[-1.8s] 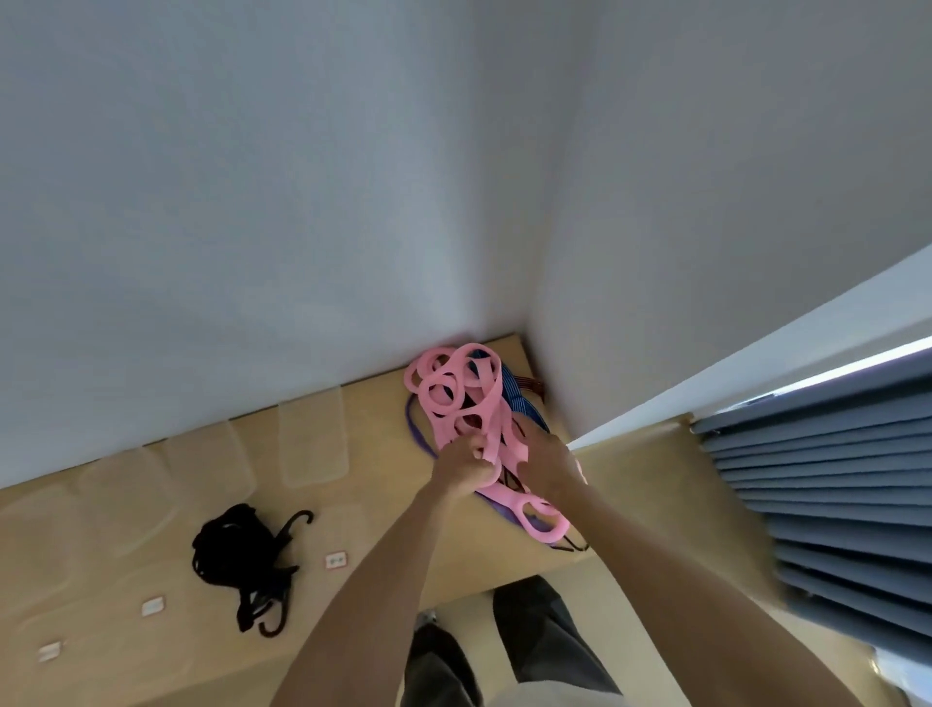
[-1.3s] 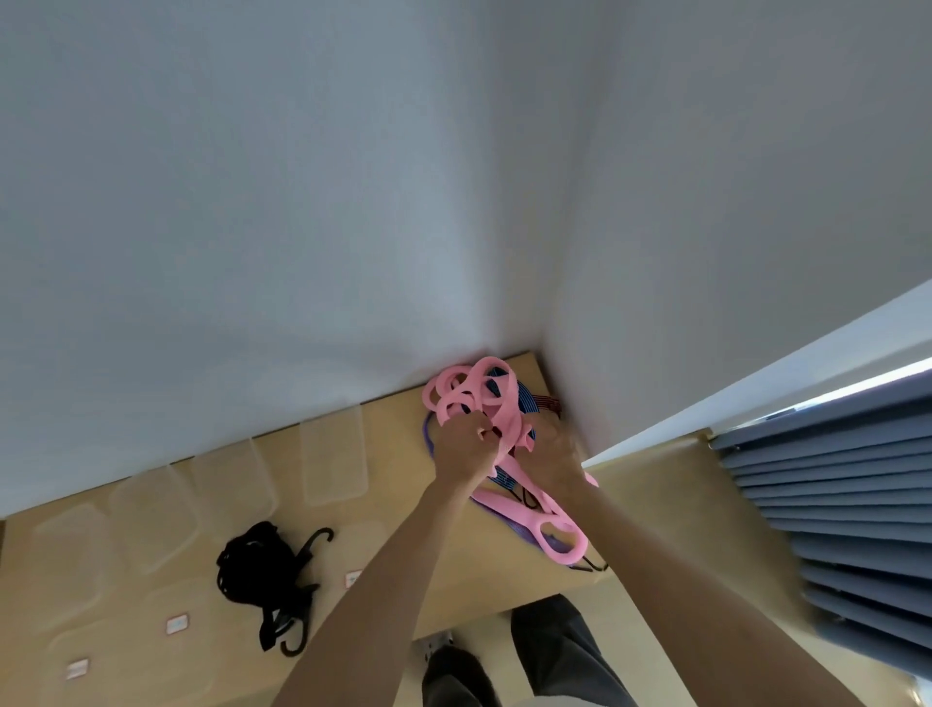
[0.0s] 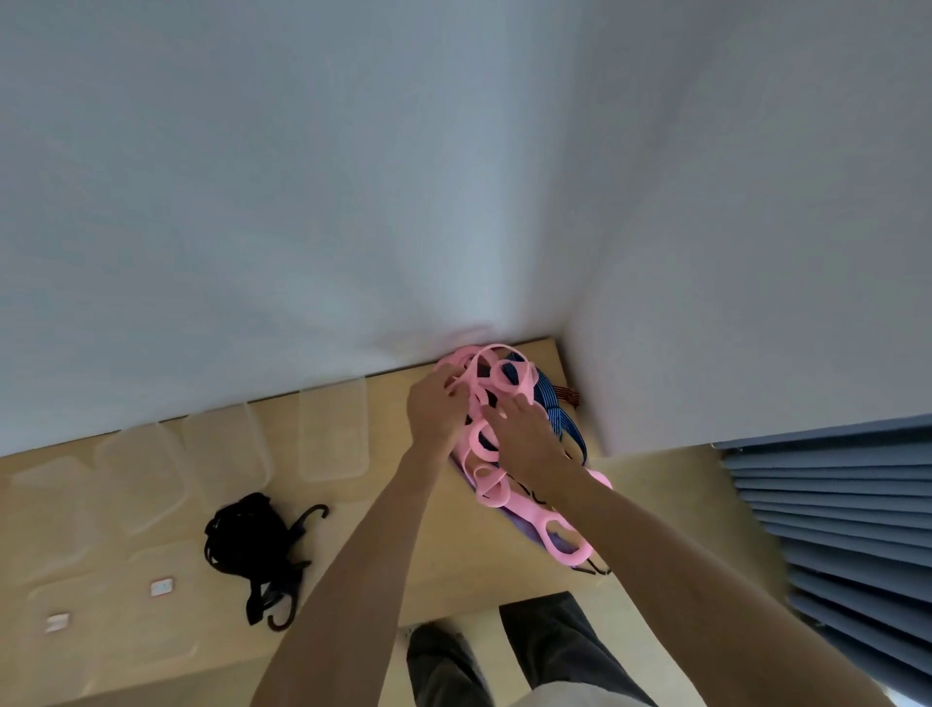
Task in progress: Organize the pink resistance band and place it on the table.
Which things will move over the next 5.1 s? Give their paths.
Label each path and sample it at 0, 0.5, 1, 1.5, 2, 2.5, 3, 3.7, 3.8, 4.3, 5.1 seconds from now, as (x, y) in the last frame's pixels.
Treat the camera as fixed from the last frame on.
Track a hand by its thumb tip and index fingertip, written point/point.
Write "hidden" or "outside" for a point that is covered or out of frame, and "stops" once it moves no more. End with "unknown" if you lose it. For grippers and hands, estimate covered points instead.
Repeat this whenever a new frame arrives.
pink resistance band: (478, 376) (441, 337) (348, 363) (156, 492) (195, 557) (136, 596) (132, 591) (159, 588) stops
left hand: (458, 388)/(468, 381) (402, 356)/(409, 346) (309, 340)/(337, 343) (81, 495)/(90, 472) (112, 560)/(142, 551) (63, 622)/(73, 586) (81, 604)/(92, 578) (127, 494)/(140, 459) (176, 474)/(187, 435) (431, 457)/(436, 445) (525, 414)/(530, 421)
right hand: (491, 449)/(487, 412) (486, 397)/(474, 398) (372, 348)/(354, 343) (115, 525)/(150, 523) (203, 599)/(198, 566) (151, 620)/(141, 598) (139, 599)/(141, 582) (173, 520)/(183, 471) (230, 502)/(240, 449) (524, 452)/(517, 437) (548, 418)/(539, 417)

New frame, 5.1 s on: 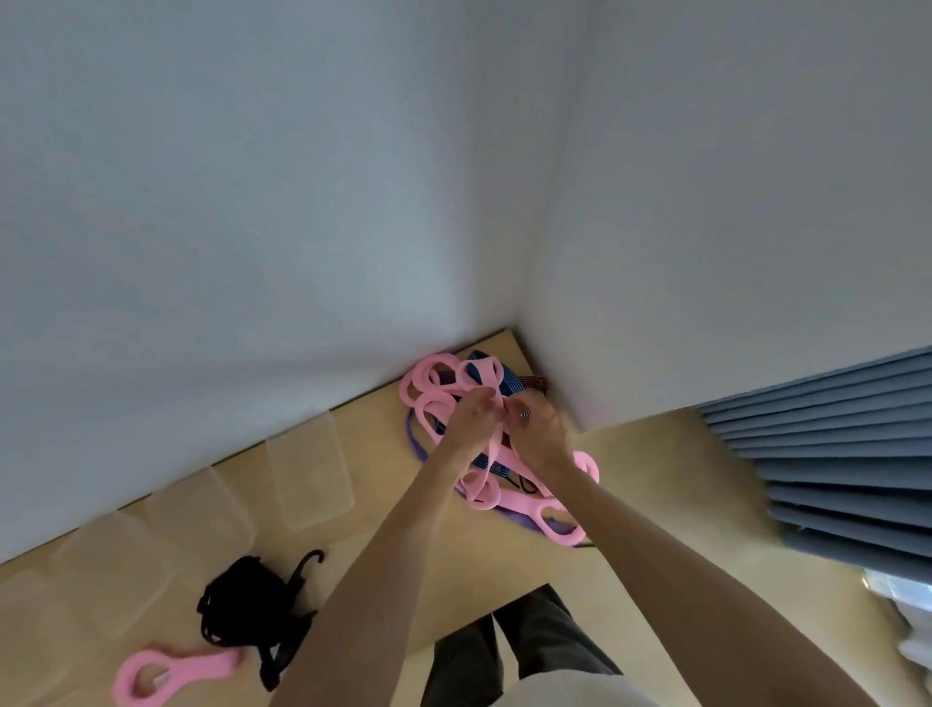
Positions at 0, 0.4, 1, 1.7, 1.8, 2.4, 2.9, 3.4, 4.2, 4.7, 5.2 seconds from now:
pink resistance band: (492, 437) (497, 431) (422, 333) (333, 389) (331, 399) (155, 460) outside outside outside (64, 685) (29, 697)
left hand: (496, 413)/(503, 419) (496, 422)/(494, 408) (371, 373)/(387, 348) (263, 379)/(291, 378) (234, 393)/(266, 401) (3, 494)/(37, 527) outside outside outside outside outside
right hand: (519, 411)/(510, 412) (524, 398)/(511, 389) (467, 334)/(457, 335) (361, 424)/(346, 436) (347, 400)/(336, 431) (213, 471)/(196, 481) outside outside outside outside outside

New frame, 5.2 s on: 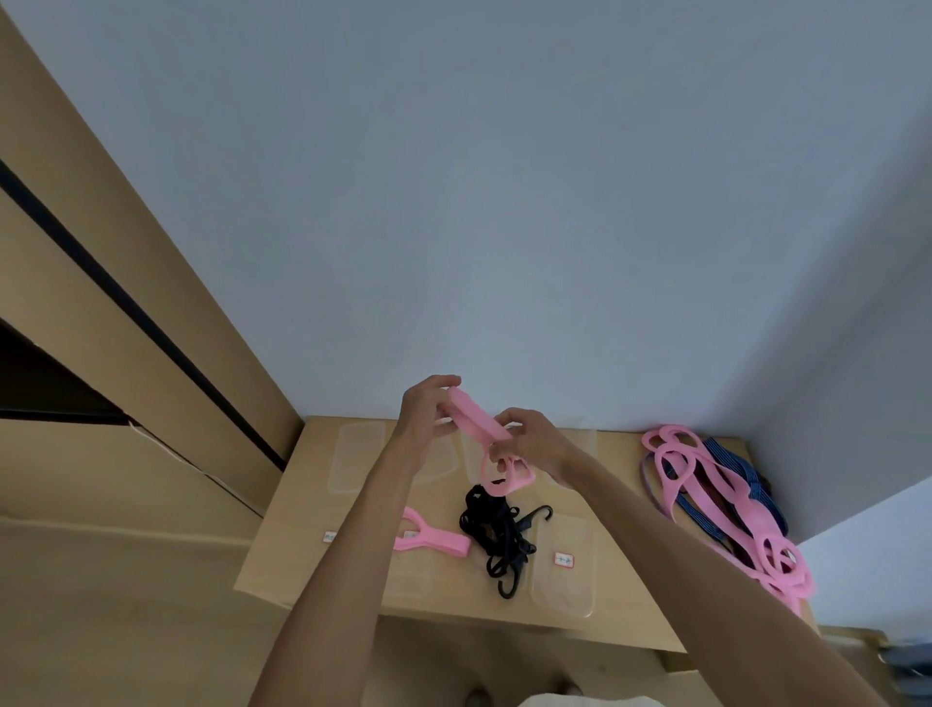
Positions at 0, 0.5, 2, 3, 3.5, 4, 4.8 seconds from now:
pink resistance band: (484, 433) (436, 493) (422, 539) stops
pink resistance band: (692, 510) (692, 510) (692, 510) (715, 539) (715, 515) (696, 522) (681, 516)
left hand: (452, 402)/(463, 385) (409, 486)/(409, 474) (532, 431)/(535, 419) (704, 507)/(695, 495) (707, 453)/(709, 452) (662, 476)/(651, 473) (645, 478)/(637, 479)
right hand: (493, 461)/(492, 441) (460, 516)/(449, 495) (588, 444)/(580, 421) (771, 544)/(753, 527) (744, 496)/(735, 494) (762, 555)/(751, 553) (756, 565)/(740, 555)

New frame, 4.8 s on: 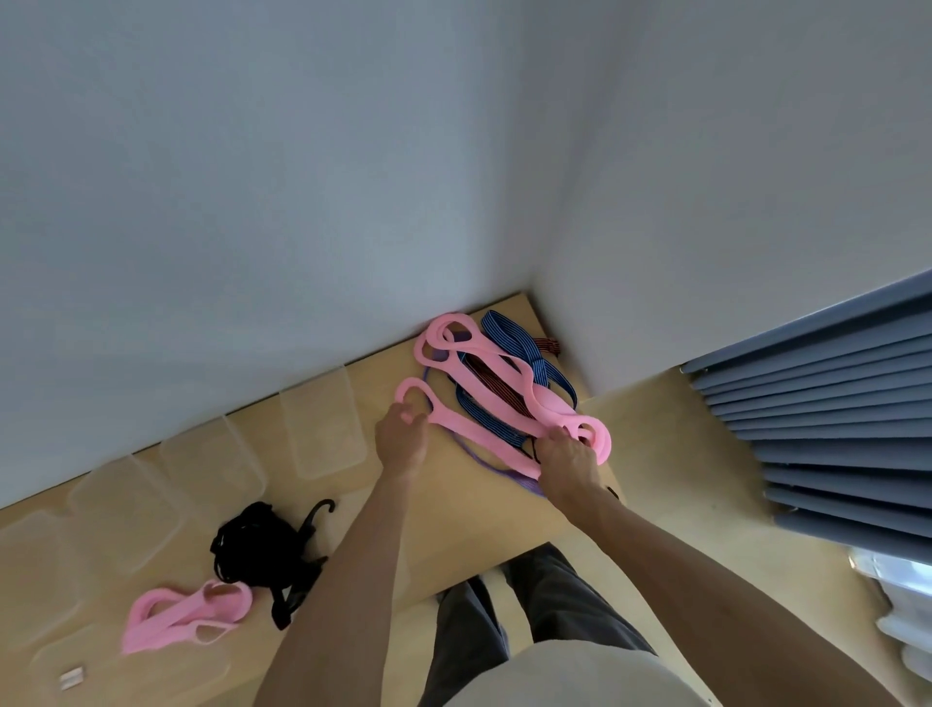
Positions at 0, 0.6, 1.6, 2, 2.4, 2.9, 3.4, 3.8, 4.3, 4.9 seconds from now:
pink resistance band: (473, 431) (480, 444) (360, 428) (246, 539) (160, 617) (105, 645) (121, 675) (97, 659) (141, 613) (169, 599)
left hand: (419, 415)/(414, 413) (426, 403)/(415, 388) (227, 384)/(235, 399) (159, 535)/(171, 530) (137, 680)/(143, 676) (90, 698)/(89, 682) outside/(20, 673) (3, 675)/outside (72, 660)/(59, 647) (65, 642)/(75, 637)
right hand: (549, 461)/(536, 453) (542, 445)/(538, 452) (447, 491)/(448, 502) (302, 532)/(310, 509) (165, 591)/(139, 586) (78, 643)/(87, 659) outside/(126, 703) outside (138, 659)/(136, 625) (149, 625)/(151, 604)

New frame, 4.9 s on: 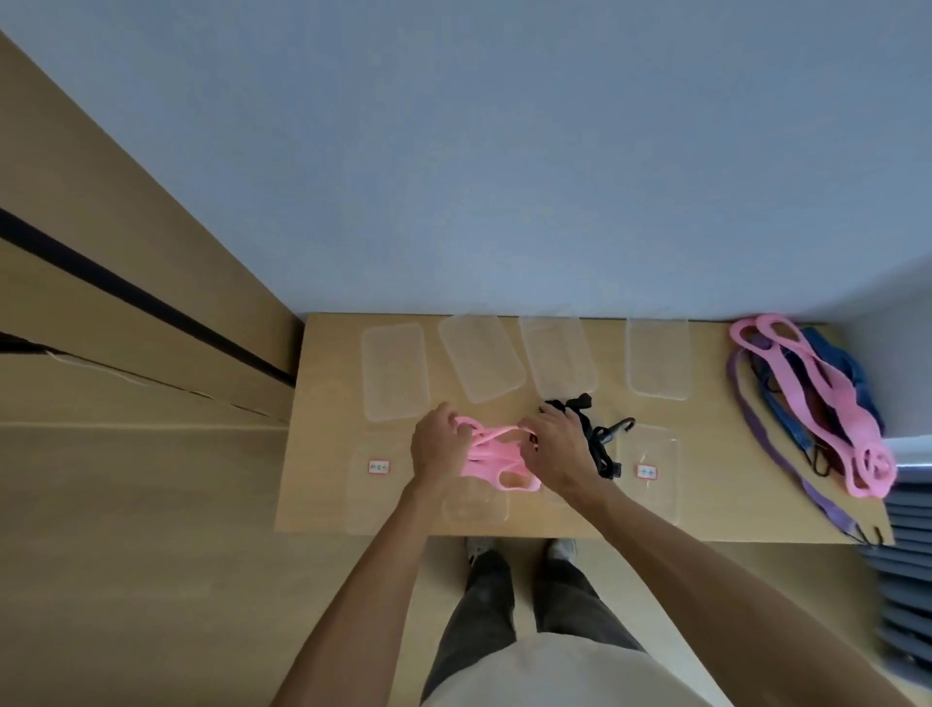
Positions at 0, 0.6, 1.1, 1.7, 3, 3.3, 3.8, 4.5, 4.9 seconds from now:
pink resistance band: (856, 423) (856, 423) (856, 423) (861, 408) (858, 330) (889, 313) (887, 307) (554, 373) (415, 448)
left hand: (458, 426)/(460, 426) (645, 333)/(651, 307) (831, 363)/(826, 350) (834, 362)/(812, 335) (829, 298)/(834, 298) (880, 282)/(883, 288) (884, 279)/(899, 277) (518, 355)/(511, 329) (384, 447)/(382, 427)
right hand: (529, 442)/(520, 429) (712, 381)/(707, 356) (924, 415)/(902, 400) (913, 456)/(907, 446) outside outside (930, 283)/(906, 253) (586, 401)/(562, 375) (443, 488)/(427, 440)

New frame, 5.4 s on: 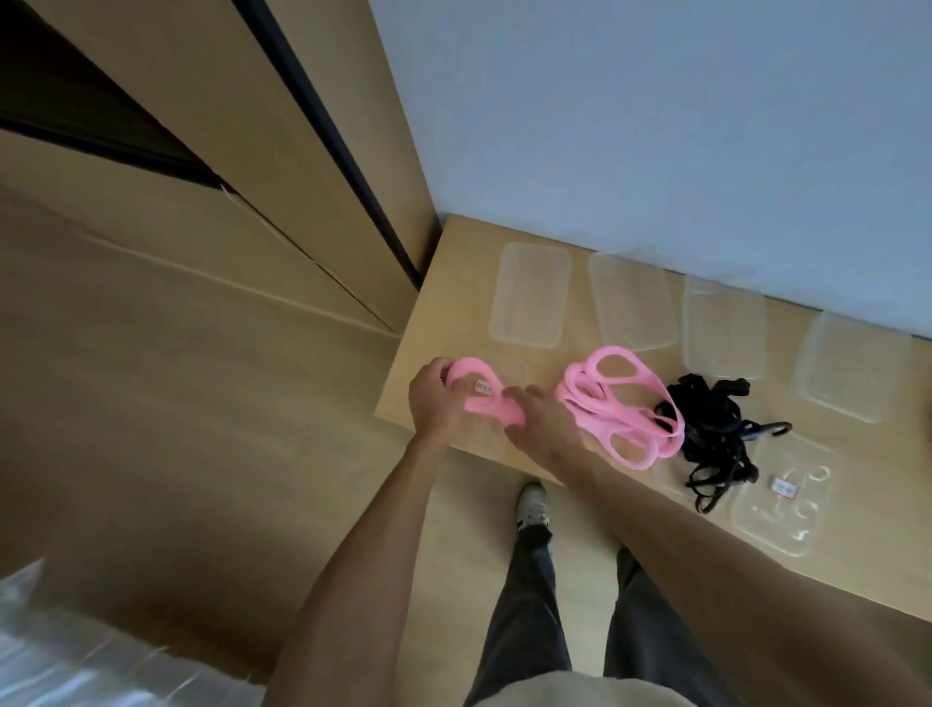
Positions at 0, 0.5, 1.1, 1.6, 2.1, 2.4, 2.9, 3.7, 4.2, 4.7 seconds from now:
pink resistance band: (485, 394) (520, 414) stops
left hand: (463, 384)/(460, 372) (512, 339)/(520, 317) outside outside outside outside outside outside outside outside
right hand: (513, 427)/(507, 391) (577, 397)/(570, 365) outside outside outside outside outside outside outside outside

